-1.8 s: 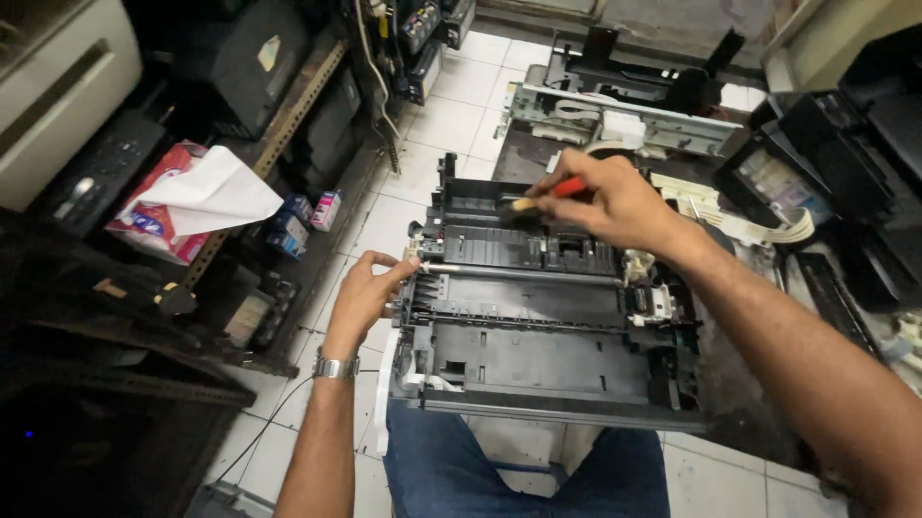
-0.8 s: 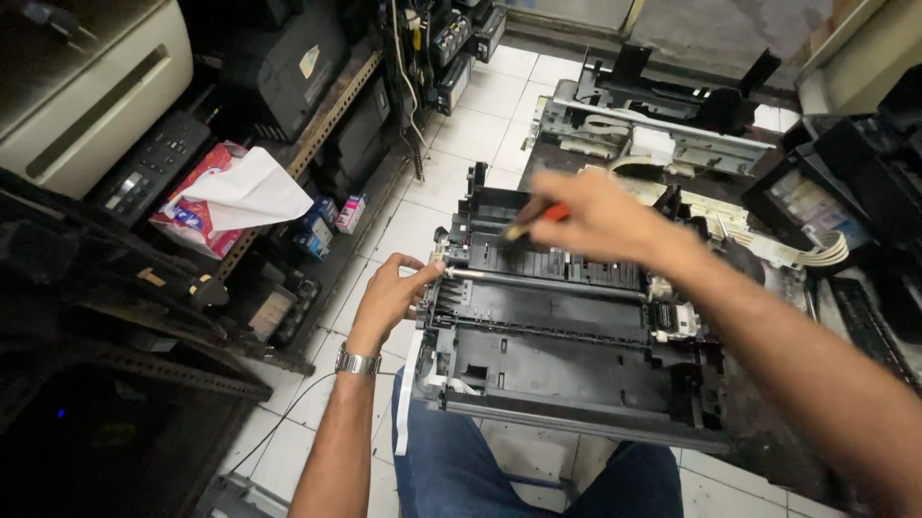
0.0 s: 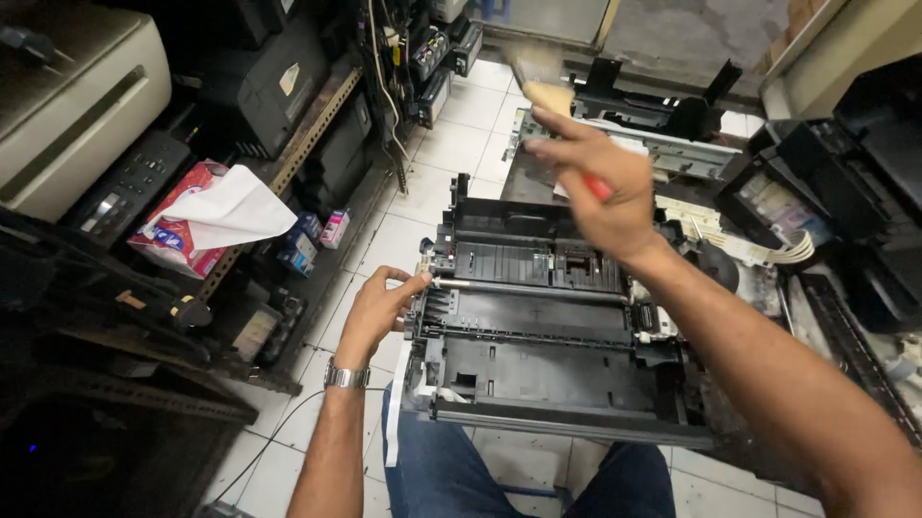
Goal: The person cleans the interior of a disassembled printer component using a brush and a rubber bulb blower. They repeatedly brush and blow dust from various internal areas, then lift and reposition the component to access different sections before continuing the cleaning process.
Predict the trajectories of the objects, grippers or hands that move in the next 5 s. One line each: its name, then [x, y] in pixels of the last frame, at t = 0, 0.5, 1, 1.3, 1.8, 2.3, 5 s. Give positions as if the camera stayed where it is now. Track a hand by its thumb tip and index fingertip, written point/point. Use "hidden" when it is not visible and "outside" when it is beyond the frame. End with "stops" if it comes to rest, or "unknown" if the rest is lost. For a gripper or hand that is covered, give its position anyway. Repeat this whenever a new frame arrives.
wooden paintbrush with red-tipped handle: [562, 122] [585, 105] [645, 133] [621, 223] [620, 225] [623, 232] [794, 359]
right hand: [545, 162]/[527, 151] [582, 137]/[560, 131] [631, 186]/[616, 172] [628, 241]/[613, 237] [615, 245]/[620, 238] [603, 222]/[613, 219] [776, 391]/[786, 376]

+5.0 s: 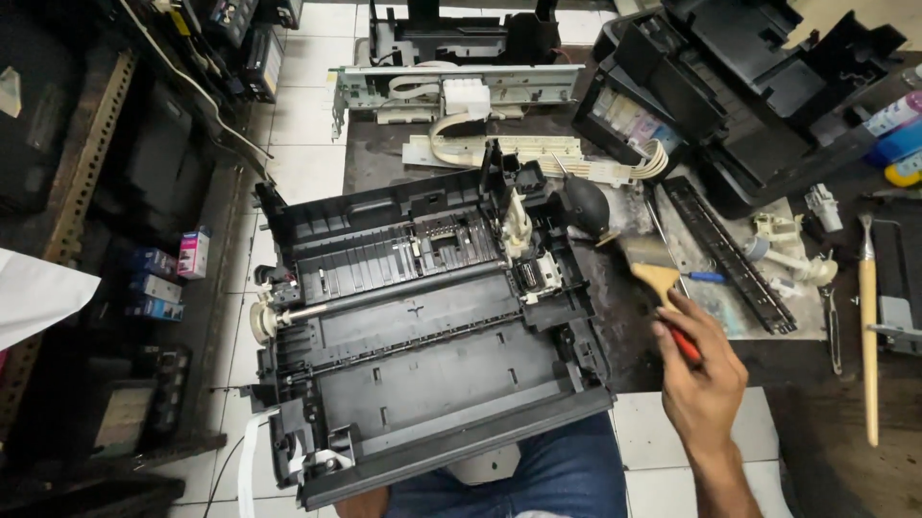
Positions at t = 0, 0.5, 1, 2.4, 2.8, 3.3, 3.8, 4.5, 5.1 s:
wooden paintbrush with red-tipped handle: [663, 291] [622, 304] [626, 308] [555, 203] [549, 209] [541, 200] [544, 196] [544, 240] [563, 207]
black plastic printer chassis: hidden hidden [441, 317] [411, 341] [411, 340] [409, 338] [407, 341] stops
right hand: [654, 328]/[659, 311] [629, 334]/[627, 314] [644, 338]/[621, 323] [548, 214]/[555, 228] [546, 212]/[566, 232] [534, 205]/[540, 203] [535, 193]/[537, 193] [541, 262]/[545, 250] [571, 214]/[554, 197]

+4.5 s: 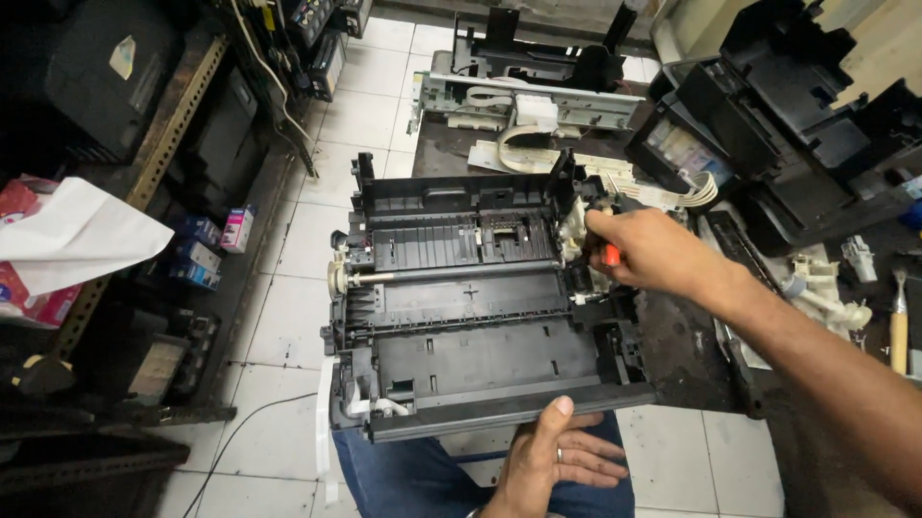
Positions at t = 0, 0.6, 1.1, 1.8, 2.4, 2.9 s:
wooden paintbrush with red-tipped handle: [605, 237] [635, 204] [561, 222] [550, 260] [546, 313] [533, 289]
left hand: [565, 382]/[602, 420] [568, 385]/[600, 416] [570, 384]/[601, 420] [531, 448]/[512, 480] [484, 407]/[529, 440] [491, 409]/[532, 443]
right hand: [599, 257]/[606, 246] [642, 211]/[628, 194] [573, 237]/[562, 236] [543, 266]/[540, 264] [517, 303]/[547, 319] [513, 278]/[536, 290]

